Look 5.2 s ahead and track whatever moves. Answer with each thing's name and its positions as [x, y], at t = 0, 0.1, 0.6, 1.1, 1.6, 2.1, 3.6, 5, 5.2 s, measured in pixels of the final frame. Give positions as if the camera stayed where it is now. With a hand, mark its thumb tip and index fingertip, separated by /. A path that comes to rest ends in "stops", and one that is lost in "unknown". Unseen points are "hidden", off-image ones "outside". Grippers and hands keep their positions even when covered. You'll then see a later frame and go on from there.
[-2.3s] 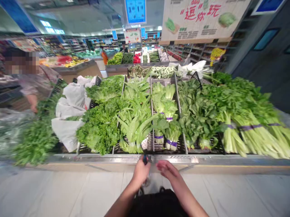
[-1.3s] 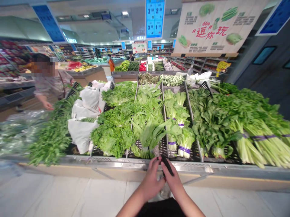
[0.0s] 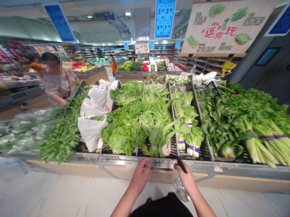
clear spray bottle with black trigger head: [182, 182] [182, 182] [179, 177] [176, 182] [180, 198] [181, 203] [185, 189] stops
left hand: [150, 164]/[152, 160] [150, 164]/[152, 161] [150, 166]/[152, 161] [154, 165]/[155, 161] [160, 167]/[161, 183] [160, 169]/[162, 183] [148, 163]/[150, 165] [154, 171]/[156, 172] [154, 173]/[156, 173]
right hand: [177, 165]/[176, 166] [177, 165]/[176, 168] [173, 160]/[173, 163] [170, 170]/[163, 167] [172, 188]/[161, 185] [172, 194]/[162, 190] [179, 169]/[178, 171] stops

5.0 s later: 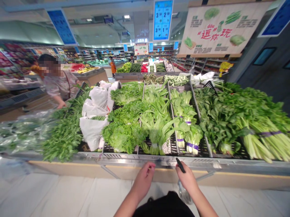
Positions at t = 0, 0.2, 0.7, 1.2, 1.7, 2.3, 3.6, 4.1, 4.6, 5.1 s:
clear spray bottle with black trigger head: [184, 184] [184, 183] [183, 183] [183, 182] [183, 181] [182, 179] [180, 196] [182, 199] [196, 200] [227, 192]
left hand: [154, 166]/[156, 168] [155, 168]/[157, 169] [154, 166]/[157, 168] [152, 164]/[155, 167] [150, 164]/[154, 168] [153, 166]/[156, 170] [162, 168]/[164, 175] [164, 170]/[164, 180] [177, 170]/[175, 181] [210, 174]/[207, 177]
right hand: [177, 165]/[176, 167] [178, 166]/[177, 167] [178, 165]/[177, 167] [177, 164]/[176, 166] [177, 164]/[178, 168] [177, 162]/[177, 166] [173, 189]/[163, 184] [176, 191]/[166, 188] [189, 192]/[179, 187] [217, 186]/[205, 182]

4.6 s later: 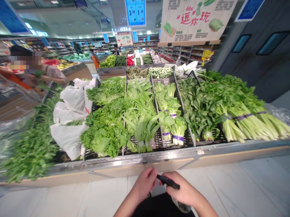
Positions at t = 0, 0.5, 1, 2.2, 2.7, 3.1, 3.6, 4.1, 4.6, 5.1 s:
clear spray bottle with black trigger head: [177, 195] [205, 181] [211, 180] outside outside outside outside [21, 173] outside outside
left hand: [159, 168]/[158, 179] [189, 167]/[187, 171] [191, 179]/[193, 187] outside outside outside outside outside/[5, 188] outside outside
right hand: [171, 188]/[161, 186] [197, 177]/[187, 174] [204, 184]/[201, 190] outside outside outside outside [25, 161]/[31, 157] [5, 176]/[16, 168] outside

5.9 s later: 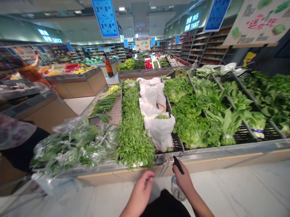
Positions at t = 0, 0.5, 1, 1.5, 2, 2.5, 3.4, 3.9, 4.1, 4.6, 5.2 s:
clear spray bottle with black trigger head: [178, 182] [198, 160] [199, 155] [198, 150] [195, 141] [193, 140] [168, 156] [150, 175] [145, 179] [141, 189] [138, 190]
left hand: [153, 177]/[156, 176] [174, 169]/[176, 169] [184, 168]/[185, 170] [181, 165]/[181, 166] [177, 165]/[177, 165] [175, 164]/[175, 164] [153, 167]/[155, 166] [133, 176]/[137, 171] [127, 180]/[131, 176] [122, 189]/[127, 186] [117, 192]/[122, 188]
right hand: [174, 165]/[174, 168] [195, 152]/[191, 146] [196, 146]/[192, 144] [196, 141]/[191, 137] [192, 131]/[187, 128] [190, 128]/[187, 129] [161, 146]/[158, 145] [143, 163]/[141, 161] [140, 164]/[138, 164] [140, 173]/[139, 170] [137, 174]/[136, 172]

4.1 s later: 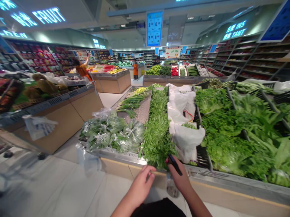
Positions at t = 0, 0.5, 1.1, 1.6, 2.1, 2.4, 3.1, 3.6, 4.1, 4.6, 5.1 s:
clear spray bottle with black trigger head: [173, 180] [169, 188] [164, 187] [156, 183] [161, 193] [169, 192] [173, 179] [175, 180] [169, 177] [147, 175] [138, 172]
left hand: [154, 174]/[157, 171] [148, 180]/[152, 179] [144, 181]/[148, 180] [153, 205]/[152, 175] [151, 178]/[157, 187] [147, 174]/[149, 179] [152, 172]/[152, 169] [156, 175]/[158, 174] [155, 174]/[157, 173] [139, 169]/[141, 167] [107, 171]/[112, 170]
right hand: [169, 164]/[166, 163] [168, 172]/[167, 169] [164, 172]/[163, 170] [161, 165]/[160, 161] [158, 171]/[156, 168] [163, 171]/[162, 170] [167, 167]/[164, 165] [170, 169]/[166, 168] [165, 170]/[159, 166] [145, 169]/[139, 167] [133, 160]/[135, 152]

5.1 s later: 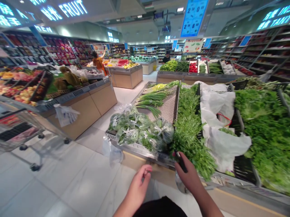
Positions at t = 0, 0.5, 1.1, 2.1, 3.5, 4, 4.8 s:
clear spray bottle with black trigger head: [182, 176] [163, 186] [162, 188] [209, 189] [224, 198] [231, 206] [228, 204]
left hand: [150, 171]/[152, 169] [136, 178]/[139, 178] [145, 178]/[148, 178] [193, 194]/[196, 194] [198, 201]/[199, 194] [207, 206]/[207, 197] [194, 208]/[199, 197]
right hand: [175, 162]/[173, 154] [162, 169]/[160, 167] [157, 168]/[155, 168] [203, 176]/[197, 172] [218, 179]/[212, 173] [224, 184]/[216, 179] [218, 183]/[212, 180]

